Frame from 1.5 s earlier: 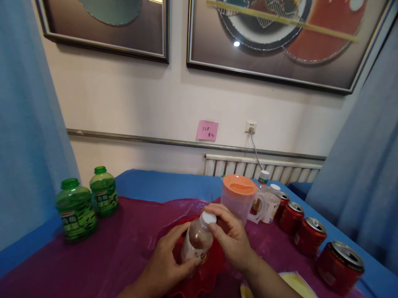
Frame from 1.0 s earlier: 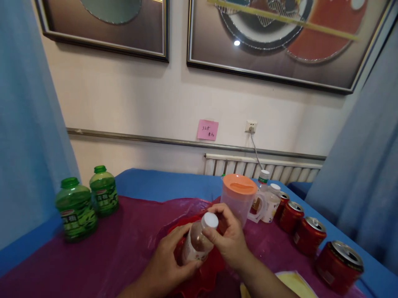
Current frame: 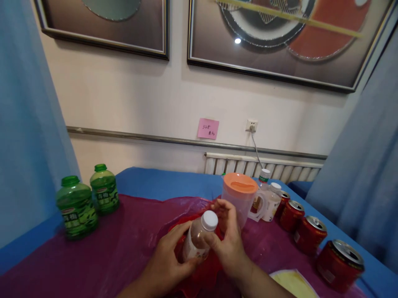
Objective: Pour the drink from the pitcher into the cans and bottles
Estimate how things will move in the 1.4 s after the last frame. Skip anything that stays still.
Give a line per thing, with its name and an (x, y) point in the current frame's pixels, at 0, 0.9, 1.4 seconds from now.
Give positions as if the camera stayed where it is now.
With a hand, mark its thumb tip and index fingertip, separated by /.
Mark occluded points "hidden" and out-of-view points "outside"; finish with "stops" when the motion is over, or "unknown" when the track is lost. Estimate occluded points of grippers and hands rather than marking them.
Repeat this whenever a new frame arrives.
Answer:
left hand: (196, 257)/(198, 225) (197, 249)/(195, 221) (195, 247)/(193, 217)
right hand: (204, 232)/(216, 204) (207, 222)/(210, 206) (198, 220)/(201, 213)

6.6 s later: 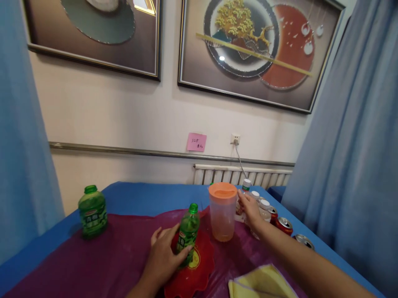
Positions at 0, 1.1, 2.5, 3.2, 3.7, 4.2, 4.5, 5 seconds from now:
green plastic bottle: (188, 233) (191, 238) stops
left hand: (188, 245)/(183, 225) (188, 252)/(185, 228) (189, 255)/(184, 231) stops

